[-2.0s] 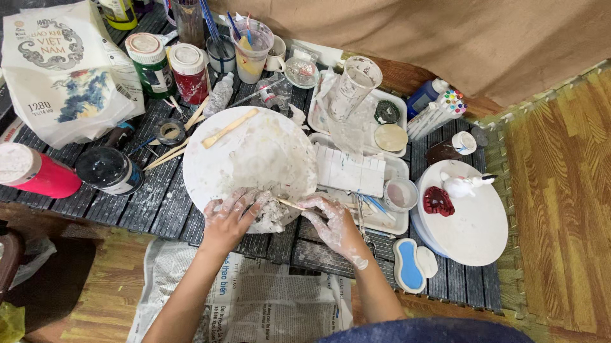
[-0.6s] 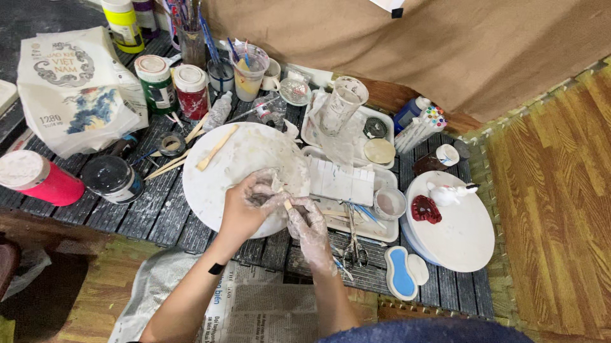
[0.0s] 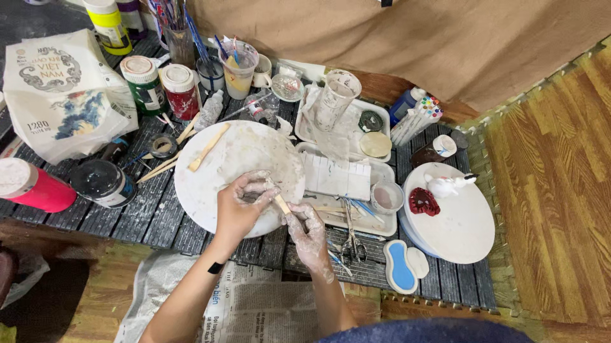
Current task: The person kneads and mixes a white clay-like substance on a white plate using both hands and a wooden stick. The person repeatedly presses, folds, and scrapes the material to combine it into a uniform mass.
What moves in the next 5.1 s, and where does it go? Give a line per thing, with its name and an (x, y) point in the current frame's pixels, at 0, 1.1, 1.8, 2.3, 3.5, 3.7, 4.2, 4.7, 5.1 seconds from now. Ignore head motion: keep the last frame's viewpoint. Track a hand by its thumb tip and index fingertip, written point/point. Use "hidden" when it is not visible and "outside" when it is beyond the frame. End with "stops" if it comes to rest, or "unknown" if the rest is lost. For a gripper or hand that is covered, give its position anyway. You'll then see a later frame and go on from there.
grey-white clay lump: (256, 191) (237, 197) (232, 203) (230, 205) (247, 205) (245, 206) (237, 207) stops
wooden sculpting stick: (283, 205) (277, 174) (274, 164) stops
left hand: (274, 192)/(268, 174) (243, 211)/(235, 179) (222, 200)/(221, 175) (219, 201)/(221, 185) (255, 204)/(254, 190) (249, 206)/(244, 193) (214, 209)/(214, 193) (238, 233)/(225, 190) (234, 237)/(227, 192)
right hand: (287, 217)/(286, 208) (277, 181)/(280, 170) (233, 185)/(227, 184) (232, 184)/(231, 182) (320, 194)/(290, 152) (301, 194)/(282, 159) (283, 175)/(282, 193) (275, 180)/(283, 181) (263, 192)/(278, 186)

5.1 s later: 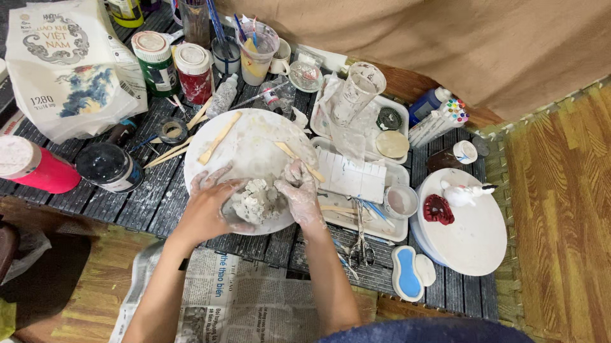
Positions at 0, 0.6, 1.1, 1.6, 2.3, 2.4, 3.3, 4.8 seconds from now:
grey-white clay lump: (253, 202) (252, 199) (254, 189) (260, 177) (260, 181) (258, 182) (243, 185) (276, 166)
left hand: (249, 231)/(245, 183) (240, 220)/(240, 189) (245, 207)/(236, 184) (249, 196)/(235, 181) (249, 210)/(235, 179) (250, 209)/(236, 180) (236, 188)/(232, 178) (291, 162)/(274, 155)
right hand: (280, 185)/(296, 180) (239, 223)/(261, 170) (246, 190)/(260, 167) (257, 169)/(272, 152) (289, 178)/(295, 150) (286, 179)/(280, 149) (242, 196)/(247, 166) (326, 170)/(308, 147)

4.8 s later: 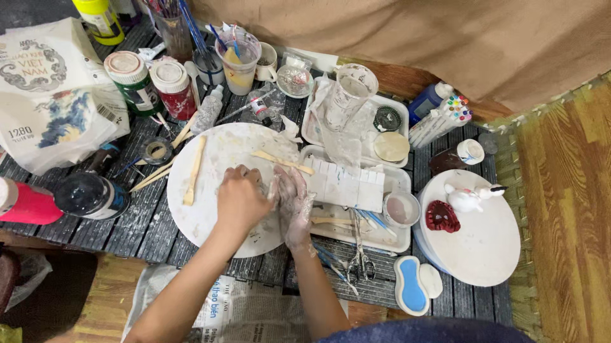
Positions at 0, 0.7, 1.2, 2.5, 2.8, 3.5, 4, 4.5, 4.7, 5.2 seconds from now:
grey-white clay lump: (260, 191) (256, 178) (244, 220) (250, 212) (247, 231) (239, 228) (257, 241) (246, 231) (255, 231) (264, 250)
round white clay-smeared plate: (236, 189) (231, 182) (231, 217) (237, 205) (237, 206) (235, 206) (233, 206) (236, 204) stops
left hand: (275, 186)/(258, 179) (265, 168)/(252, 159) (194, 232)/(187, 211) (196, 224)/(191, 209) (198, 224)/(197, 210) (192, 225)/(196, 211) (208, 228)/(207, 216) (216, 231)/(212, 219) (215, 231)/(214, 221) (210, 230)/(206, 218)
right hand: (312, 193)/(294, 167) (296, 187)/(283, 171) (229, 228)/(242, 201) (238, 218)/(243, 190) (236, 256)/(238, 231) (218, 225)/(231, 209) (244, 226)/(250, 226) (228, 222)/(238, 212) (240, 222)/(244, 217) (240, 268)/(242, 252)

